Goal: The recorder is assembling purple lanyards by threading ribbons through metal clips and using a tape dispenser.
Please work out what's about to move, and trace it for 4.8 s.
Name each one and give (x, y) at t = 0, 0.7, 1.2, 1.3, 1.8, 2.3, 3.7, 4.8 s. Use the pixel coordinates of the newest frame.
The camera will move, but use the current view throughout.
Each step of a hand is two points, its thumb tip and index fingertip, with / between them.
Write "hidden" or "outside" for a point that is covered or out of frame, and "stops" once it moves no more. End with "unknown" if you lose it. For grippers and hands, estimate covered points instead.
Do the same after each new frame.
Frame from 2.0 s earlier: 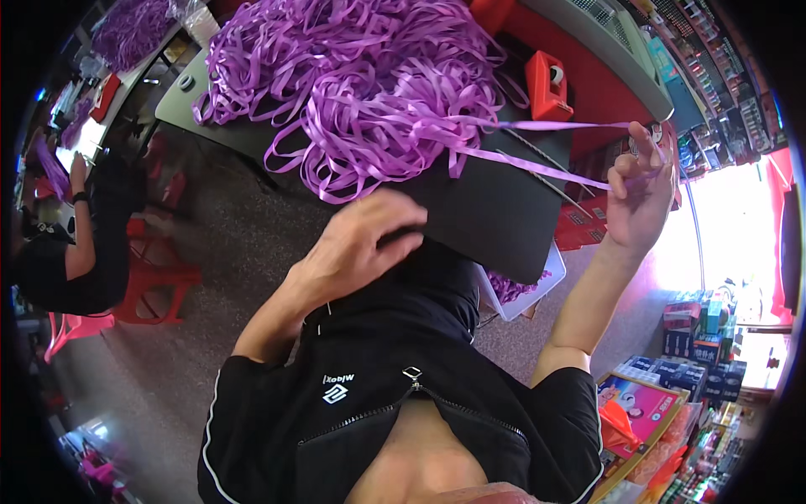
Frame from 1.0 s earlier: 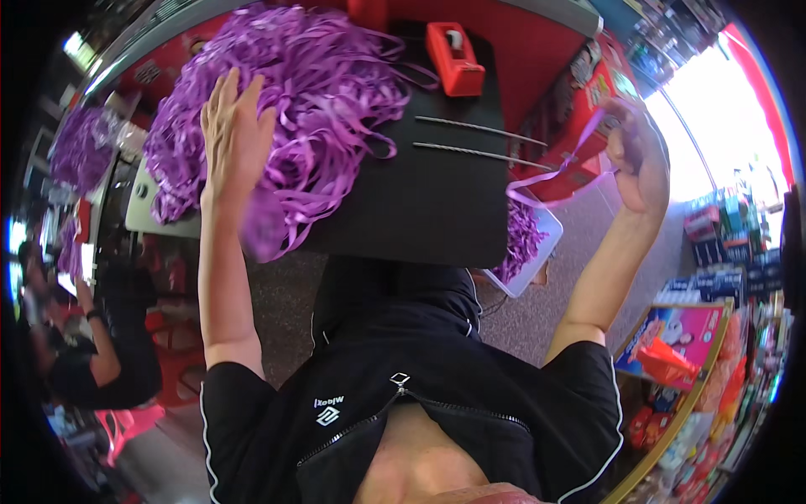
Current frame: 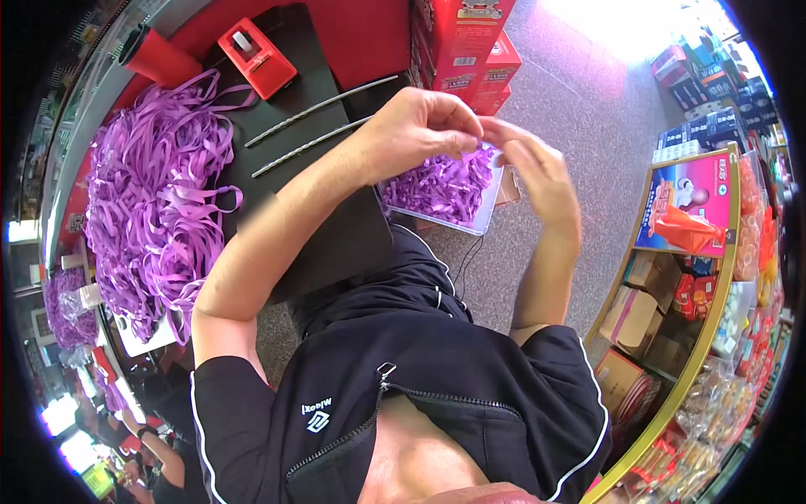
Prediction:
purple ribbon strip: (485, 142) (393, 79) (376, 97) (377, 98) (387, 99) (395, 109) (391, 128) (389, 130)
left hand: (474, 143)/(478, 136) (376, 61)/(386, 51) (367, 85)/(367, 77) stops
right hand: (515, 142)/(502, 127) (409, 92)/(401, 93) (387, 98)/(378, 99) (391, 98)/(381, 100) (390, 99)/(386, 92) (402, 141)/(403, 135) (408, 165)/(406, 167) (398, 172)/(399, 176)

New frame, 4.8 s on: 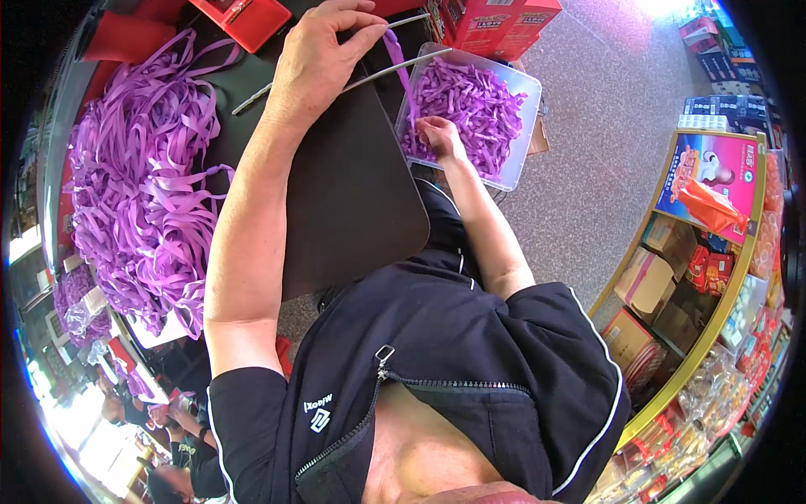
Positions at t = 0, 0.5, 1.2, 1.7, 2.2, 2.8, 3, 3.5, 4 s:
purple ribbon strip: (404, 78) (402, 81) (404, 78) (403, 81) (410, 93) (448, 149) (469, 166) (460, 170) outside
right hand: (414, 121)/(414, 125) (415, 121)/(421, 122) (417, 116)/(422, 115) (421, 132)/(429, 127) (436, 161)/(433, 154) (490, 261)/(488, 250) (516, 322)/(505, 290) (473, 376)/(469, 338) unknown

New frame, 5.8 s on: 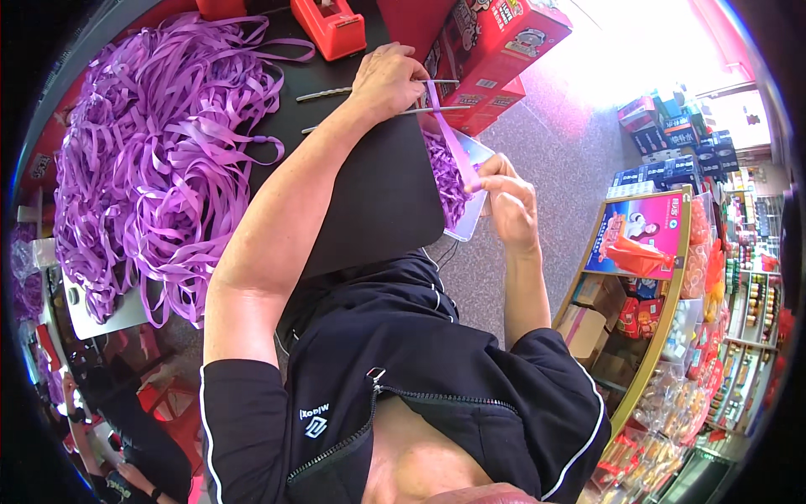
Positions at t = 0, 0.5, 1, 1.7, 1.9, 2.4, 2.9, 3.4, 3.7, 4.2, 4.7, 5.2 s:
purple ribbon strip: (452, 141) (432, 67) (430, 93) (433, 96) (433, 97) (432, 97) (432, 105) hidden hidden hidden hidden hidden
left hand: (415, 84)/(421, 75) (417, 87)/(422, 77) (415, 86)/(415, 78) (415, 79)/(420, 67) (420, 70)/(422, 54) (433, 63)/(444, 88) (399, 55)/(424, 63) (405, 54)/(449, 53) (403, 53)/(439, 62) (400, 54)/(443, 54) (396, 56)/(443, 55) (389, 54)/(449, 56)
right hand: (490, 201)/(470, 189) (447, 26)/(426, 29) (425, 66)/(413, 69) (459, 101)/(438, 119) (460, 94)/(437, 115) (459, 86)/(430, 109) (492, 85)/(468, 86) outside/(354, 6) outside (360, 9)/(366, 21) (361, 17)/(361, 29) (355, 20)/(363, 28)

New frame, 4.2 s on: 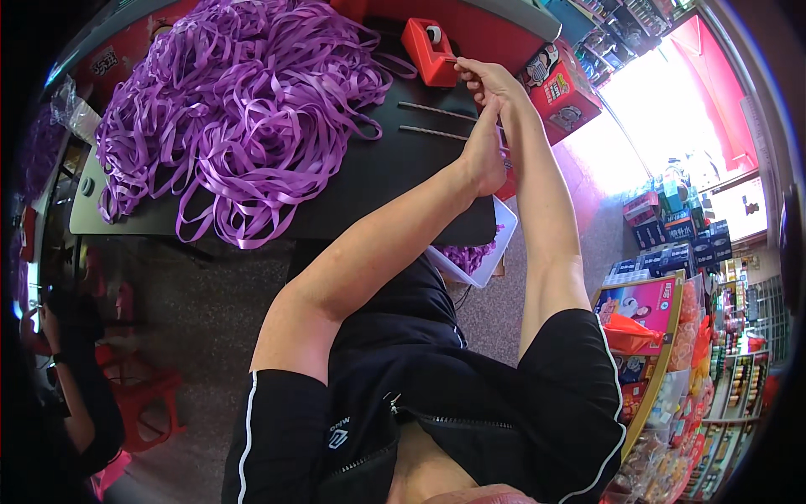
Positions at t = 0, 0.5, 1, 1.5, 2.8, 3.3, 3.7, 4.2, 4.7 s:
piece of clear tape: (448, 59) (450, 61) (448, 60) (466, 76) (513, 143) (510, 134) (504, 132) (493, 132) (493, 133)
left hand: (495, 94)/(512, 107) (488, 96)/(511, 109) (482, 93)/(515, 111) (480, 93)/(502, 109) (503, 128)/(502, 128) (511, 129)/(503, 128) (490, 108)/(500, 117) stops
right hand: (458, 57)/(458, 68) (455, 64)/(451, 74) (450, 64)/(452, 74) (472, 76)/(469, 87) (527, 148)/(522, 142) (519, 130)/(510, 131) (513, 129)/(506, 130) (495, 131)/(493, 139) (492, 131)/(495, 142)

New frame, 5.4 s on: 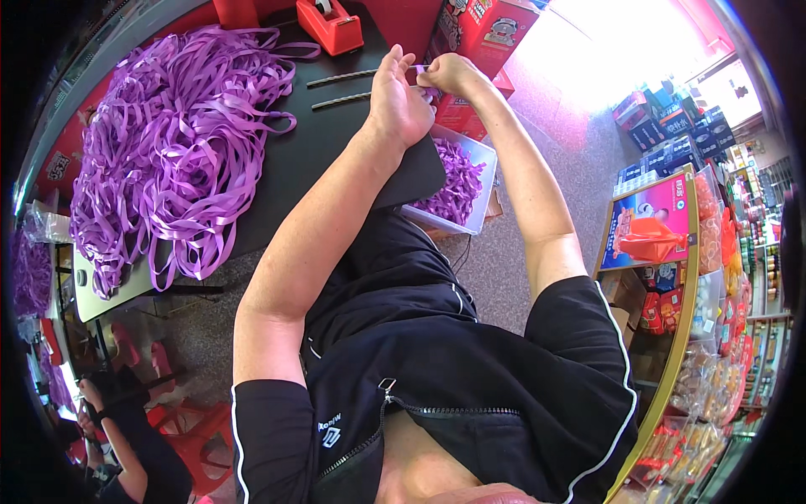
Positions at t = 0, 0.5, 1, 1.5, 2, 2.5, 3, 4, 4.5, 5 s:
right hand: (419, 79)/(438, 86) (430, 65)/(437, 79) (412, 88)/(397, 91) (417, 83)/(399, 76) (422, 86)/(409, 84) (431, 75)/(435, 80) (449, 66)/(445, 78) (448, 72)/(424, 83) (448, 63)/(425, 84) (449, 66)/(440, 79)

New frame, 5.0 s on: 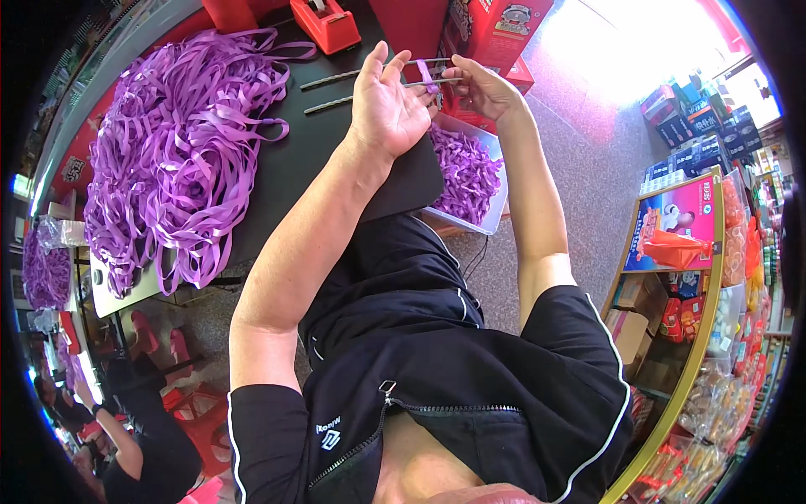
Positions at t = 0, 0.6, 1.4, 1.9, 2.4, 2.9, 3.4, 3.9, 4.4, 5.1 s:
right hand: (455, 59)/(448, 73) (436, 79)/(427, 86) (431, 82)/(421, 87) (422, 78)/(441, 75) (437, 72)/(440, 73) (429, 73)/(436, 76) (426, 50)/(430, 60) (417, 66)/(418, 77) (436, 84)/(433, 97) (428, 60)/(422, 66)

